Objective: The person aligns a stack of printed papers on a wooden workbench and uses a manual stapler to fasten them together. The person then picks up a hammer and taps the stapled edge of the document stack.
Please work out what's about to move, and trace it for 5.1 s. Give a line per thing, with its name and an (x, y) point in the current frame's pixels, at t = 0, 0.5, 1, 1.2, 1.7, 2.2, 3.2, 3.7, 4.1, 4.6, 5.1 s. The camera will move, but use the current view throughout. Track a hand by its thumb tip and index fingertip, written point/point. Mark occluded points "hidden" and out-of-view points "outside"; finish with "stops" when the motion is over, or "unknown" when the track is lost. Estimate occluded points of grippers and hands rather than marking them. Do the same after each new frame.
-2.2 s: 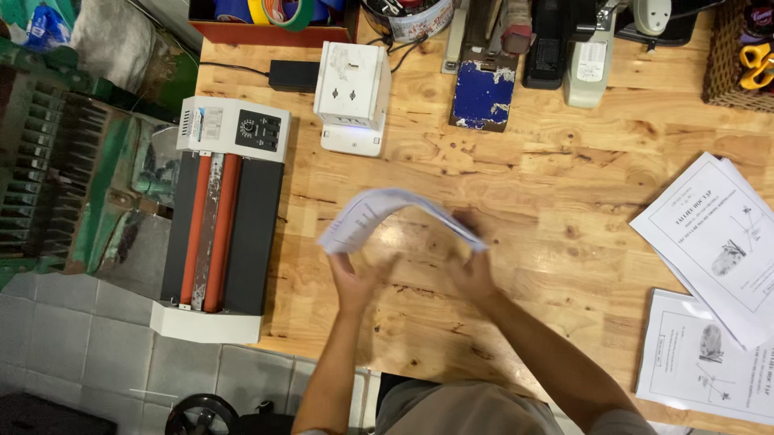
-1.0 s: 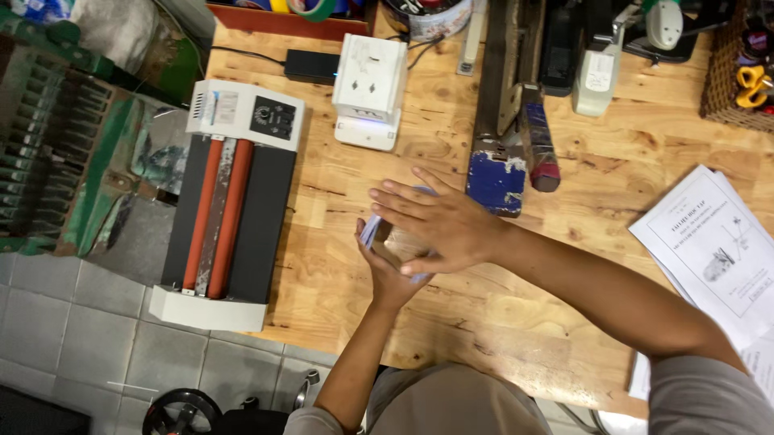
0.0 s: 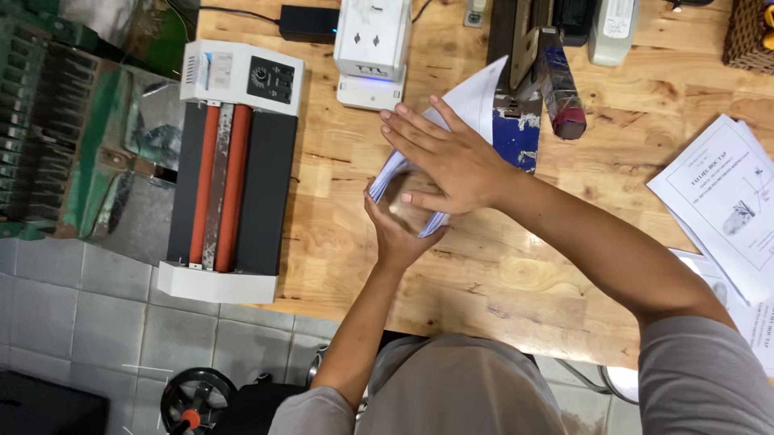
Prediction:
stack of printed pages: (423, 175) (426, 162) (479, 186) (490, 191) (483, 203) (462, 189) (480, 216) (522, 194) (530, 199) (520, 216) (517, 234)
left hand: (448, 222)/(367, 180) (446, 238)/(366, 191) (423, 181)/(409, 159) (442, 196)/(435, 177) (445, 205)/(428, 173) (495, 250)/(433, 182) (493, 253)/(417, 181) (459, 196)/(449, 179) (508, 262)/(449, 202) (527, 264)/(475, 198) (520, 281)/(471, 202)
right hand: (404, 198)/(388, 126) (423, 155)/(420, 152) (521, 195)/(532, 173) (517, 215)/(531, 195) (512, 219)/(530, 201) (466, 251)/(481, 215) (473, 192)/(467, 175) (572, 222)/(586, 208) (555, 236)/(579, 216) (513, 264)/(506, 193) (520, 205)/(499, 179)

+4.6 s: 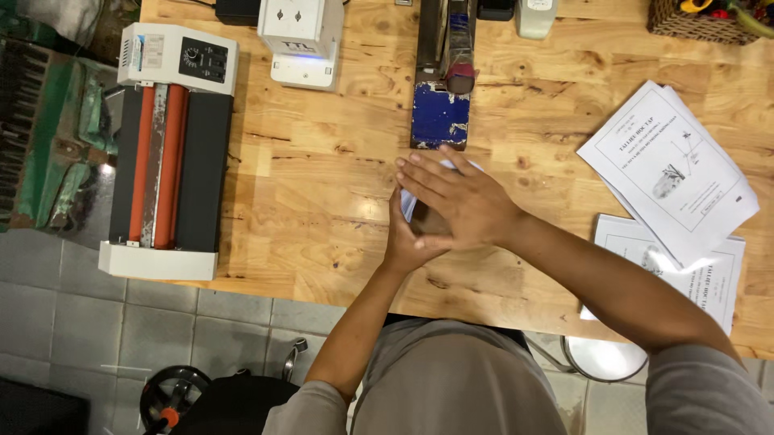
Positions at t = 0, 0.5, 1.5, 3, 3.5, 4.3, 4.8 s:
stack of printed pages: (433, 193) (439, 213) (450, 215) (483, 236) (488, 239) (477, 246) (335, 272)
clear plastic cover sheet: hidden hidden hidden (680, 46) (510, 229) (477, 244) (335, 270)
left hand: (456, 243)/(401, 183) (450, 259)/(398, 187) (445, 232)/(384, 166) (432, 249)/(432, 243) (435, 254)/(434, 246) (423, 262)/(421, 250) (284, 292)/(280, 278)
right hand: (416, 234)/(404, 169) (436, 184)/(415, 161) (484, 223)/(481, 214) (574, 138)/(574, 136) (491, 197)/(496, 175) outside (595, 210)/(584, 200)

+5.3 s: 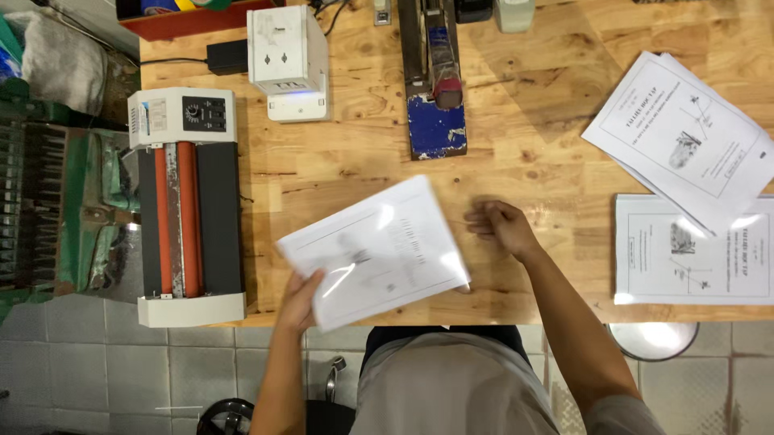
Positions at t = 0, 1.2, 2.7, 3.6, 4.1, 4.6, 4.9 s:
stack of printed pages: (375, 254) (376, 207) (341, 232) (403, 228) (378, 254) (418, 249) (425, 237)
left hand: (320, 275)/(319, 262) (324, 227)/(300, 212) (393, 251)/(325, 219) (366, 249)/(354, 237) (385, 308)/(383, 262) (344, 263)/(352, 248) (357, 242)/(354, 232)
right hand: (491, 205)/(478, 208) (439, 209)/(449, 186) (321, 254)/(296, 189) (422, 245)/(424, 232) (421, 262)/(419, 243) (468, 262)/(464, 242) (489, 251)/(495, 239)

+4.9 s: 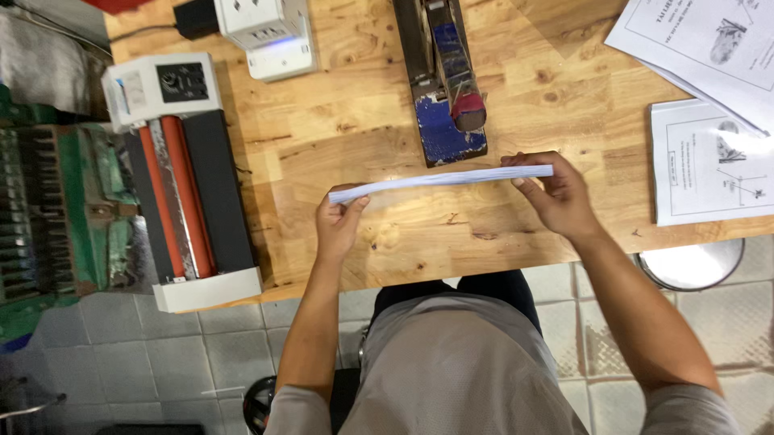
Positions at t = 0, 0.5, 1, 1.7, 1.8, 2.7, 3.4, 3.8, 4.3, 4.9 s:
stack of printed pages: (441, 180) (439, 187) (442, 183) (446, 184) (448, 170) (428, 128) (427, 131) (453, 126) (493, 106) (496, 105)
heavy-duty stapler with blue base: (439, 66) (439, 66) (439, 66) (439, 66) (439, 66) (439, 66) (439, 66) (439, 66) (439, 66) outside
left hand: (368, 198)/(363, 189) (376, 205)/(359, 197) (372, 204)/(367, 196) (373, 204)/(369, 198) (376, 201)/(373, 196) (382, 151)/(377, 157) (384, 143)/(385, 149) (398, 148)/(393, 153) (403, 108)/(380, 96) (510, 139)/(496, 136)
right hand: (516, 184)/(521, 169) (510, 182)/(534, 145) (508, 180)/(531, 144) (516, 185)/(515, 172) (524, 177)/(523, 166) (504, 110)/(502, 119) (508, 69)/(531, 58) (510, 105)/(509, 105) (527, 89)/(529, 91) (524, 95)/(524, 96)

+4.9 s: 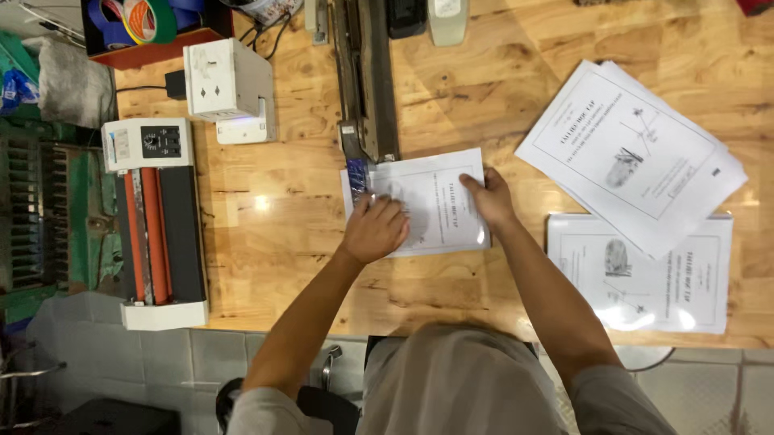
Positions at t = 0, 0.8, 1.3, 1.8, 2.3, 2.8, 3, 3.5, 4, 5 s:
stack of printed pages: (416, 204) outside outside outside outside outside outside outside hidden hidden
heavy-duty stapler with blue base: (366, 109) (367, 136) stops
stack of printed pages with glossy cover: (639, 273) (639, 273) (618, 275) (585, 329) (572, 314) (567, 307) (584, 321) (516, 347) (346, 368) (364, 246)
left hand: (414, 245)/(403, 240) (552, 194)/(547, 174) (549, 273)/(551, 271) (514, 284)/(518, 259) (495, 289)/(497, 278) (529, 265)/(521, 251) (549, 273)/(539, 244) (447, 294)/(448, 236) (305, 316)/(281, 248) (320, 263)/(306, 248)
right hand: (465, 183)/(469, 183) outside (684, 277)/(735, 273) (627, 359)/(640, 362) (646, 350)/(662, 338) (623, 347)/(660, 352) (639, 353)/(667, 360) (590, 409)/(589, 391) (404, 421)/(390, 397) (426, 262)/(437, 246)

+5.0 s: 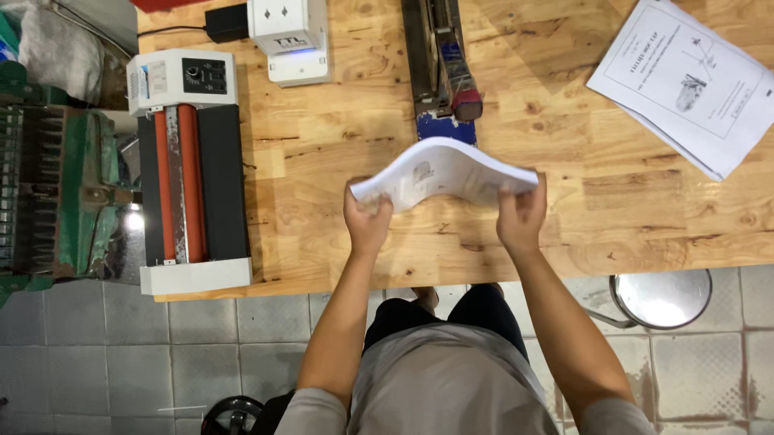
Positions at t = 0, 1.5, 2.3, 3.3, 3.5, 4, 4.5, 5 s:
stack of printed pages with glossy cover: (443, 167) (426, 217) (429, 179) (445, 192) (445, 187) (441, 177) (437, 179) (435, 173)
left hand: (385, 193)/(369, 177) (451, 265)/(383, 204) (394, 191)/(384, 174) (378, 191)/(371, 179) (380, 196)/(374, 186) (383, 189)/(373, 179) (384, 195)/(376, 185) (384, 197)/(375, 180)
right hand: (507, 182)/(520, 166) (423, 203)/(386, 167) (459, 191)/(459, 180) (518, 199)/(520, 186) (502, 193)/(505, 178) (501, 186)/(505, 175) (505, 186)/(529, 155) (508, 184)/(529, 154)

